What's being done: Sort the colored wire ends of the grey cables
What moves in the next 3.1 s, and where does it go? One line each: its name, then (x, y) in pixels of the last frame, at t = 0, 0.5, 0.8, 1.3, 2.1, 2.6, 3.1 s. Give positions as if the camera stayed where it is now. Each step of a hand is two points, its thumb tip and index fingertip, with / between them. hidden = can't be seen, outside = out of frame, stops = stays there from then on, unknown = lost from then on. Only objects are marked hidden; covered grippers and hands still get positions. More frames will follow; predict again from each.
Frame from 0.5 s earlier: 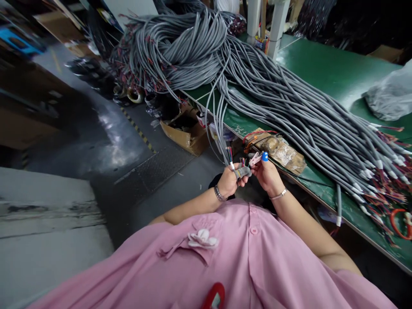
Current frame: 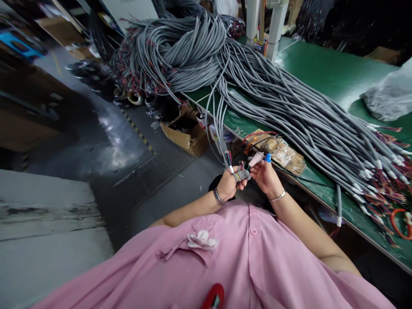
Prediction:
bunch of grey cables with colored wire ends: (226, 159) (225, 159) (225, 160) (225, 160) (225, 169) stops
left hand: (247, 172)/(246, 177) (247, 169)/(244, 175) (247, 168)/(244, 174) (246, 171)/(243, 176) (248, 192)/(252, 188) (253, 191)/(251, 190) (254, 191)/(250, 190)
right hand: (267, 154)/(254, 162) (264, 155)/(255, 161) (263, 153)/(255, 158) (269, 155)/(257, 161) (253, 181)/(251, 177) (252, 180)/(254, 181) (250, 182)/(252, 183)

